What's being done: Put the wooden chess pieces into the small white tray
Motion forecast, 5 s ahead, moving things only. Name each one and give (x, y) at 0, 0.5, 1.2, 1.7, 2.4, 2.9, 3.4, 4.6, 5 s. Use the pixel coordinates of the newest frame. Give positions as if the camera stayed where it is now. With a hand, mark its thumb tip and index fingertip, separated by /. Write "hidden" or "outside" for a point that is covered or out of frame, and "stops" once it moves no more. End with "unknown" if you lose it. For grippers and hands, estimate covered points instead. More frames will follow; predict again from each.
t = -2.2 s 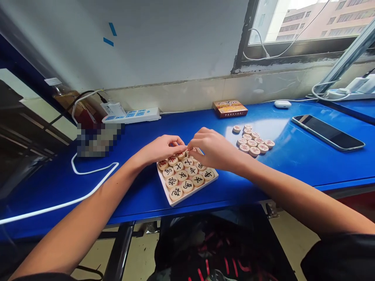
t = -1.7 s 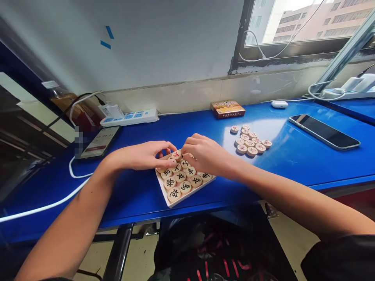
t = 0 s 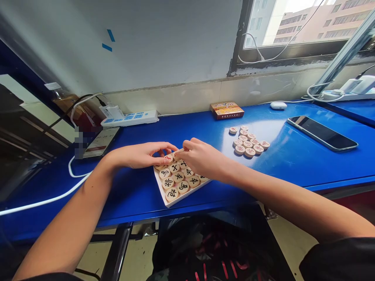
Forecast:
wooden chess piece, red 兵: (168, 159) (168, 159) (166, 159) (165, 159) (175, 154) (171, 156) (168, 159) stops
wooden chess piece, red 兵: (176, 155) (177, 156) (177, 155) (178, 157) (184, 151) (180, 154) stops
left hand: (172, 163)/(179, 153) (167, 160)/(177, 153) (168, 164)/(171, 163) (173, 164)/(173, 162) (186, 157)/(187, 153) (184, 159)/(189, 155) stops
right hand: (186, 158)/(178, 159) (186, 160)/(180, 160) (187, 162)/(182, 163) (188, 161)/(179, 158) (190, 154)/(185, 151) (189, 153)/(190, 152) stops

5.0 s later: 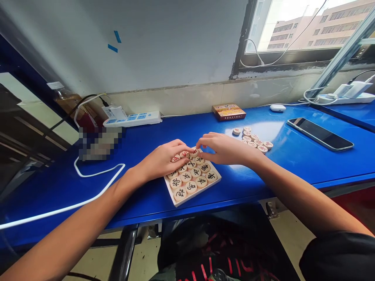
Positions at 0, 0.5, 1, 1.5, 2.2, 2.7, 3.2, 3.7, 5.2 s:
wooden chess piece, red 車: (237, 131) (237, 131) (237, 131) (237, 131) (237, 131) (237, 131) (230, 130) (195, 161) (170, 173)
left hand: (188, 159)/(196, 153) (188, 158)/(195, 152) (176, 150)/(184, 148) (172, 149)/(179, 144) (170, 144)/(175, 142) (169, 143)/(174, 143) (169, 141)/(173, 143) (172, 145)/(176, 146) (171, 148)/(177, 149)
right hand: (199, 155)/(198, 152) (199, 154)/(198, 151) (199, 155)/(198, 152) (212, 137)/(208, 132) (232, 135)/(229, 130) (240, 131)/(242, 129) (230, 133)/(229, 131) (199, 167)/(202, 168) (183, 194)/(178, 178)

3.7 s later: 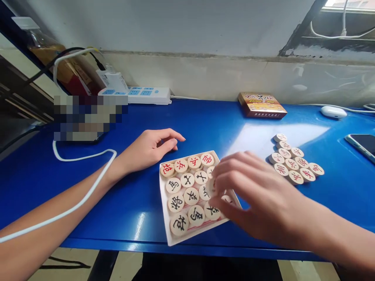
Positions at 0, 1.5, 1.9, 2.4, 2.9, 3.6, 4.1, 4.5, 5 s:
wooden chess piece, red 車: (212, 188) (170, 189) (168, 188) (169, 186) stops
left hand: (178, 143)/(183, 142) (176, 146)/(184, 148) (177, 147)/(184, 149) (177, 147)/(184, 149) (177, 146)/(184, 148) (174, 167)/(179, 162) (173, 166)/(179, 162) (173, 165)/(180, 160) (171, 144)/(177, 144)
right hand: (215, 196)/(219, 196) (184, 234)/(180, 200) (182, 229)/(175, 196) (185, 220)/(174, 193) (250, 159)/(244, 146) (256, 172)/(248, 154) (186, 254)/(175, 193) (180, 258)/(170, 192) (265, 178)/(257, 162)

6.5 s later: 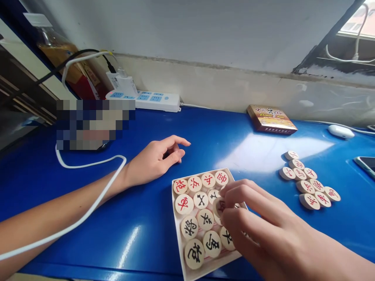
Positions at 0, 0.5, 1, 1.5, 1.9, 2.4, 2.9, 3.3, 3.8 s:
wooden chess piece, red 相: (222, 206) (198, 203) (204, 203) (198, 198) stops
left hand: (186, 151)/(189, 146) (180, 165)/(187, 165) stops
right hand: (237, 223)/(231, 234) (219, 219)/(211, 220) (223, 222)/(210, 206) (216, 220)/(203, 200) (215, 221)/(203, 200) (213, 221)/(198, 198) (215, 220)/(198, 197) (275, 185)/(266, 162) (295, 188)/(290, 178)

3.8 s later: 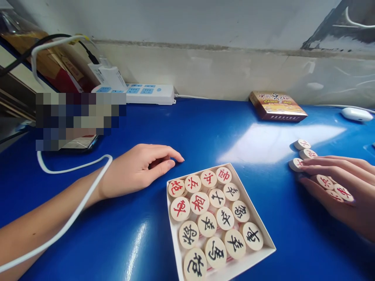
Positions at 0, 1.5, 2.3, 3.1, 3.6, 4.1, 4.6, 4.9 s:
wooden chess piece, red 士: (298, 165) (220, 207) (216, 195) stops
wooden chess piece, red 士: (302, 144) (302, 144) (302, 144) (302, 144) (302, 144) (299, 143) (238, 200) (235, 198)
right hand: (308, 182)/(301, 170) outside/(231, 215) (247, 261)/(223, 200) (245, 259)/(221, 198) (269, 208)/(253, 171) (300, 144)/(298, 140) (254, 214)/(243, 213) (258, 219)/(243, 206)

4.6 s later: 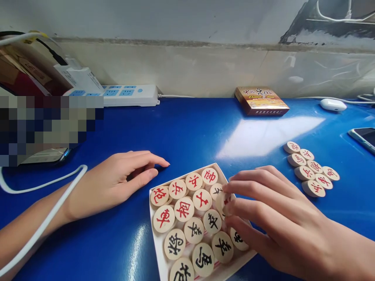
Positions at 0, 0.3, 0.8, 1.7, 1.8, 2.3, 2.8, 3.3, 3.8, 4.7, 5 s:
wooden chess piece, red 士: (225, 203) (222, 199) (221, 196) (217, 192) stops
left hand: (162, 171)/(169, 167) (161, 171)/(169, 167) (160, 172)/(169, 167) (160, 171)/(169, 167) (160, 172)/(169, 168) (159, 172)/(169, 167) (160, 172)/(170, 167) (161, 177)/(171, 167) (181, 228)/(187, 172) (169, 223)/(184, 172) (173, 220)/(192, 180)
right hand: (239, 217)/(228, 217) (244, 221)/(229, 209) (252, 222)/(230, 209) (246, 221)/(220, 202) (246, 220)/(220, 201) (244, 219)/(219, 200) (244, 224)/(219, 201) (245, 267)/(214, 205) outside/(203, 219) (244, 267)/(210, 204) (244, 240)/(216, 185)

